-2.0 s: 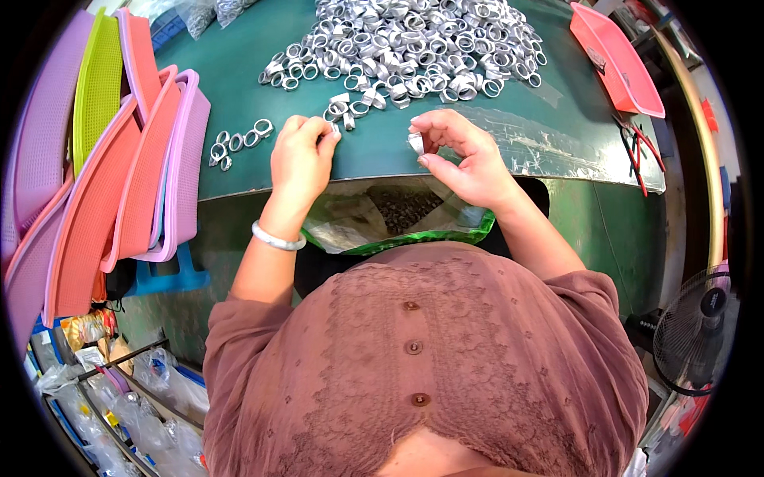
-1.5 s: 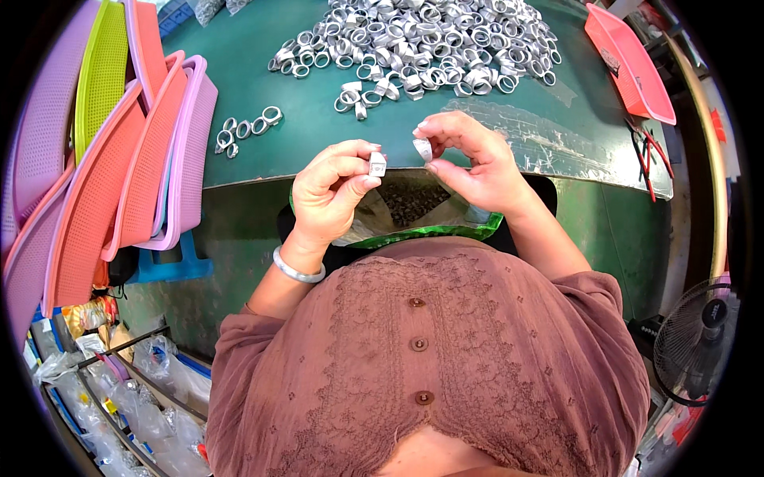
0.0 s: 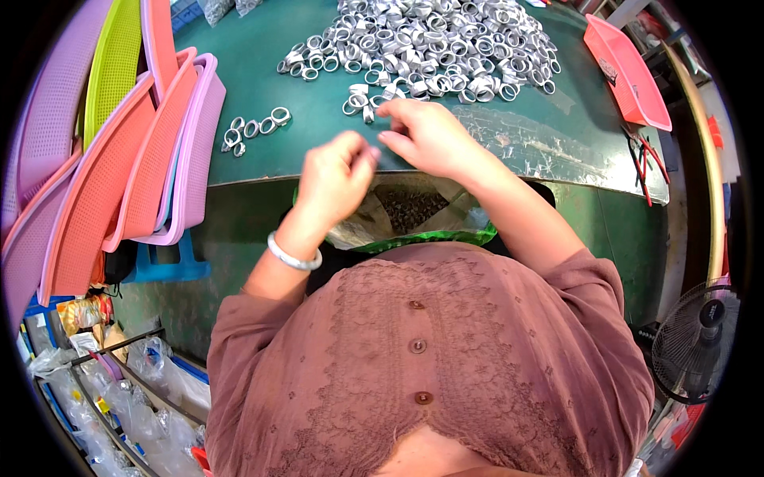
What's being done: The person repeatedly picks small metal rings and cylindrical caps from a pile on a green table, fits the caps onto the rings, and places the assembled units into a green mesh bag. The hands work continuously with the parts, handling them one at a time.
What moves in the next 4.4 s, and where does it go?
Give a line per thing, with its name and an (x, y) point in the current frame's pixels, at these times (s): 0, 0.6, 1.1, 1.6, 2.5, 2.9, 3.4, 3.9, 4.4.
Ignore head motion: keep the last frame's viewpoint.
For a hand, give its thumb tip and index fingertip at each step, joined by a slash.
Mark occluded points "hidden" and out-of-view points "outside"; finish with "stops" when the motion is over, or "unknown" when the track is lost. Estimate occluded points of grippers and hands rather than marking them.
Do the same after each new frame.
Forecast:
silver metal ring: (368, 114) (398, 123) (423, 129) (429, 158) hidden hidden hidden hidden hidden
silver metal ring: (357, 101) (363, 103) (395, 136) (407, 162) hidden hidden hidden hidden hidden
silver metal ring: (358, 89) (358, 89) (358, 89) (358, 89) (383, 89) (375, 120) (403, 140) hidden hidden
silver metal ring: hidden hidden (400, 98) (400, 98) (399, 93) (407, 112) (422, 142) hidden hidden
silver metal ring: hidden hidden (349, 110) (349, 110) (349, 110) (349, 110) (349, 110) (349, 110) (364, 117)
left hand: (373, 154)/(365, 150) (359, 113)/(358, 101) (386, 147)/(390, 137) (398, 180)/(398, 172) (379, 96)/(375, 89) (377, 121)/(381, 122) (394, 148)/(408, 138) (363, 145)/(356, 140) (357, 127)/(357, 123)
right hand: (385, 139)/(384, 117) (402, 120)/(400, 115) (428, 125)/(420, 124) (435, 153)/(427, 149) (404, 105)/(409, 101) (411, 130)/(417, 122) (428, 154)/(430, 147) (399, 126)/(395, 115) (392, 116)/(393, 116)

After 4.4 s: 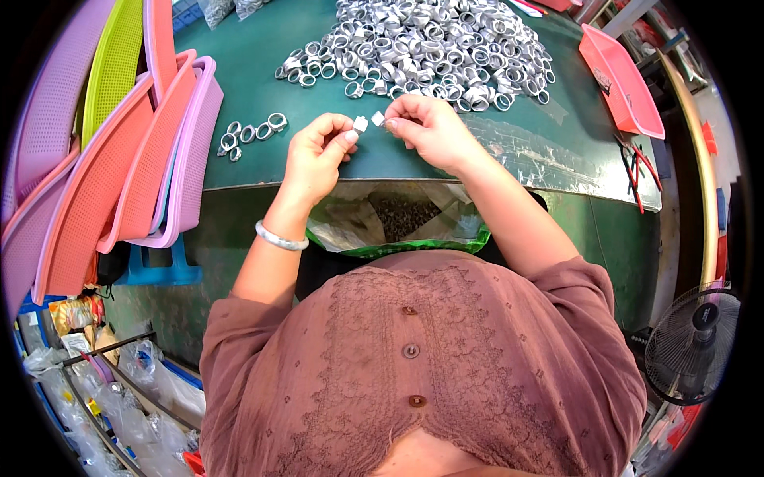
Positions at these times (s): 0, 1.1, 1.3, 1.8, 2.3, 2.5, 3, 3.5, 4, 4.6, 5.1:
silver metal ring: hidden hidden hidden (408, 106) (390, 106) (406, 112) (413, 151) hidden hidden hidden hidden
silver metal ring: hidden hidden hidden (428, 98) (421, 91) (431, 103) (432, 151) hidden hidden hidden hidden
silver metal ring: hidden hidden hidden hidden hidden hidden (411, 104) (411, 104) (406, 118) (414, 139) hidden
silver metal ring: hidden hidden hidden hidden hidden hidden (431, 109) (425, 112) (425, 124) (430, 136) hidden
left hand: (353, 134)/(353, 130) (395, 149)/(391, 136) (407, 110)/(404, 92) (407, 116)/(399, 112) (395, 118)/(391, 113) (408, 127)/(404, 115) (417, 174)/(414, 160) (403, 140)/(405, 121) (398, 125)/(398, 123) (402, 151)/(408, 140) (389, 208)/(390, 198)
right hand: (387, 124)/(388, 124) (431, 110)/(428, 90) (430, 105)/(426, 89) (432, 105)/(431, 95) (422, 87)/(419, 92) (435, 99)/(428, 104) (437, 144)/(430, 149) (429, 127)/(427, 104) (432, 135)/(434, 125) (440, 152)/(433, 141) (439, 152)/(429, 135)

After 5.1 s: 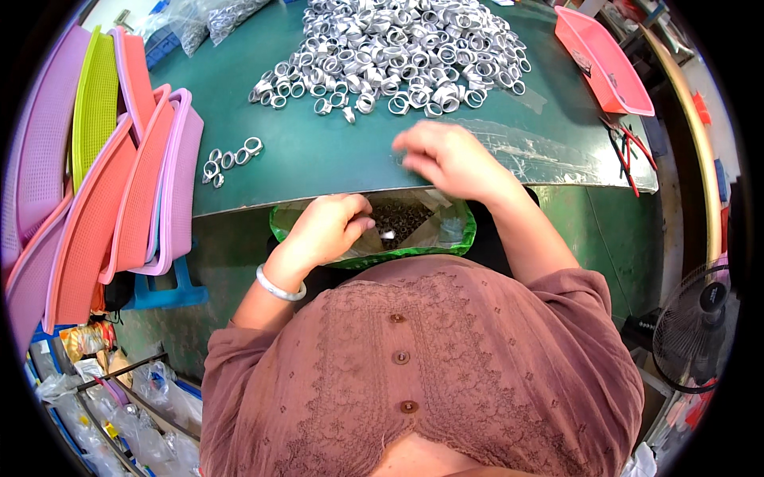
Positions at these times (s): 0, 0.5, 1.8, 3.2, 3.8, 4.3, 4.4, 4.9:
silver metal ring: (398, 105) (398, 110) (397, 213) hidden hidden hidden hidden hidden
silver metal ring: (349, 114) hidden (379, 220) hidden hidden hidden hidden hidden
silver metal ring: hidden hidden (363, 106) (363, 193) hidden hidden hidden hidden
silver metal ring: hidden hidden (320, 107) (320, 107) (320, 110) (336, 134) (339, 139) (361, 156)
silver metal ring: hidden hidden hidden (336, 100) (338, 90) (363, 134) (368, 143) (385, 158)
left hand: (369, 219)/(368, 210) (367, 114)/(363, 111) (375, 215)/(372, 212) (362, 191)/(374, 188) (324, 120)/(317, 109) (335, 141)/(338, 137) (337, 147)/(340, 142) (352, 164)/(360, 157)
right hand: (411, 159)/(400, 143) (410, 118)/(402, 108) (419, 175)/(401, 176) (396, 188)/(390, 180) (354, 111)/(348, 105) (372, 132)/(369, 137) (376, 142)/(371, 144) (390, 164)/(383, 157)

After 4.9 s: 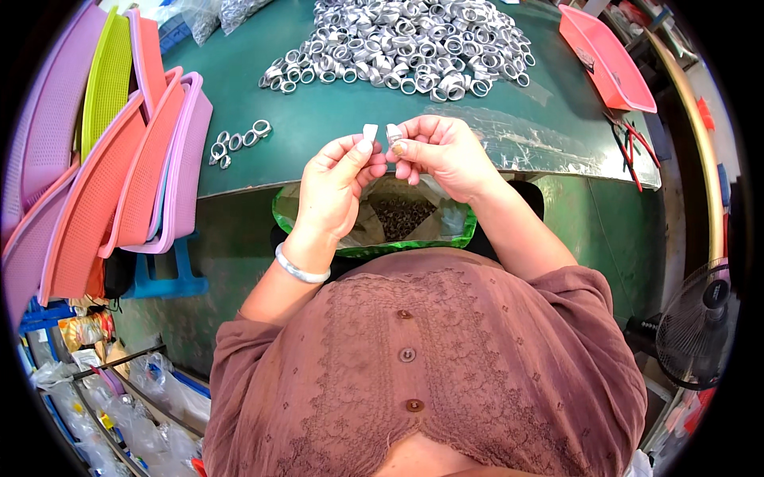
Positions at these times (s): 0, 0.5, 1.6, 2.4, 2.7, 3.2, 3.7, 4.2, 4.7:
silver metal ring: (370, 132) (386, 162) hidden hidden hidden hidden hidden hidden hidden
silver metal ring: (394, 134) (401, 161) hidden hidden hidden hidden hidden hidden hidden
silver metal ring: (260, 128) (260, 128) (260, 128) (260, 128) (260, 128) (260, 128) (260, 128) (271, 127) (293, 124)
left hand: (359, 145)/(368, 139) (376, 176)/(378, 161) (371, 237)/(415, 197) (383, 366)/(437, 330) (363, 366)/(406, 331) (228, 197)/(226, 175) (259, 155)/(253, 123) (266, 141)/(263, 123) (285, 135)/(291, 115)
right hand: (397, 145)/(390, 139) (401, 170)/(393, 158) (434, 222)/(425, 199) (438, 233)/(431, 212) (439, 237)/(430, 215) (433, 220)/(425, 199) (438, 142)/(432, 131) (433, 146)/(428, 135) (418, 150)/(415, 141)

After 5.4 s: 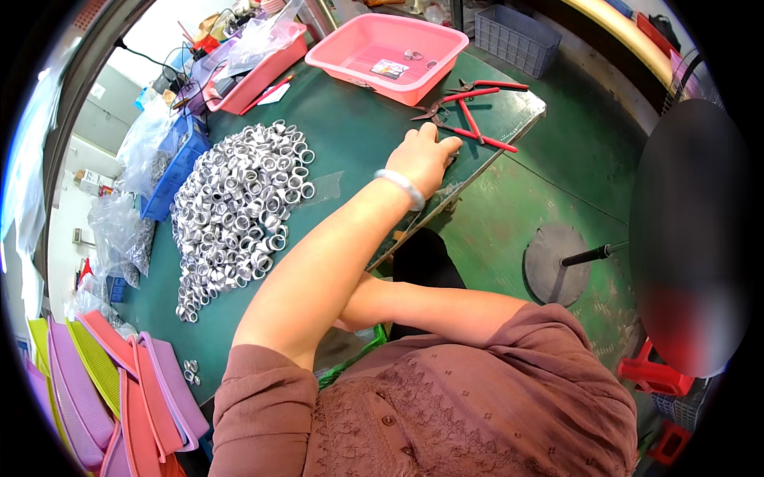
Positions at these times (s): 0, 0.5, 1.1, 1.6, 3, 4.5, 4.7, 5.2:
silver metal ring: (324, 246) (447, 150) stops
silver metal ring: hidden hidden hidden hidden hidden (248, 307) (242, 310) (244, 329)
silver metal ring: hidden hidden hidden hidden hidden (273, 284) (277, 286) (258, 319)
left hand: (448, 161)/(455, 139) (274, 239)/(277, 213) (253, 309)/(244, 288) (248, 286)/(248, 283) (289, 357)/(286, 353) (247, 312)/(247, 313) (239, 314)/(246, 314) (240, 332)/(250, 331)
right hand: (317, 316)/(300, 305) (321, 313)/(307, 302) (276, 274)/(272, 263) (273, 287)/(271, 282) (276, 283)/(263, 263) (279, 292)/(273, 280) (281, 290)/(271, 277) (268, 327)/(249, 315)

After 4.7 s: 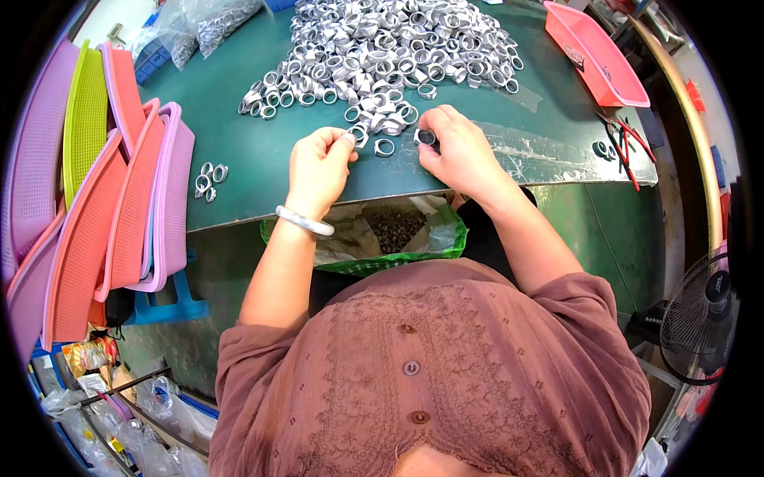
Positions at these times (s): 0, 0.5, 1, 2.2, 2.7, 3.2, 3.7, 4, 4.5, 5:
silver metal ring: (357, 136) (362, 155) (373, 224) hidden hidden hidden hidden hidden hidden hidden
silver metal ring: (425, 137) (409, 152) (405, 213) hidden hidden hidden hidden hidden hidden hidden
silver metal ring: hidden (358, 132) (358, 132) (367, 178) (384, 227) hidden hidden hidden hidden hidden
silver metal ring: (384, 147) (384, 147) (384, 147) (399, 167) (398, 207) hidden hidden hidden hidden hidden
silver metal ring: hidden hidden hidden hidden hidden (379, 119) (361, 153) (362, 163) hidden hidden
silver metal ring: hidden hidden hidden hidden hidden hidden (393, 132) (398, 159) hidden hidden
left hand: (351, 138)/(356, 142) (352, 156)/(369, 162) (367, 219)/(362, 219) (361, 189)/(364, 179) (373, 230)/(375, 225) (379, 129)/(371, 122) (363, 147)/(367, 146) (364, 158)/(371, 157) (364, 223)/(365, 215) (366, 119)/(358, 112)
right hand: (425, 143)/(425, 125) (414, 169)/(400, 142) (416, 207)/(398, 184) (410, 180)/(396, 173) (416, 206)/(402, 197) (402, 132)/(401, 124) (402, 139)/(391, 128) (394, 159)/(378, 150) (406, 171)/(391, 159) (408, 121)/(406, 115)

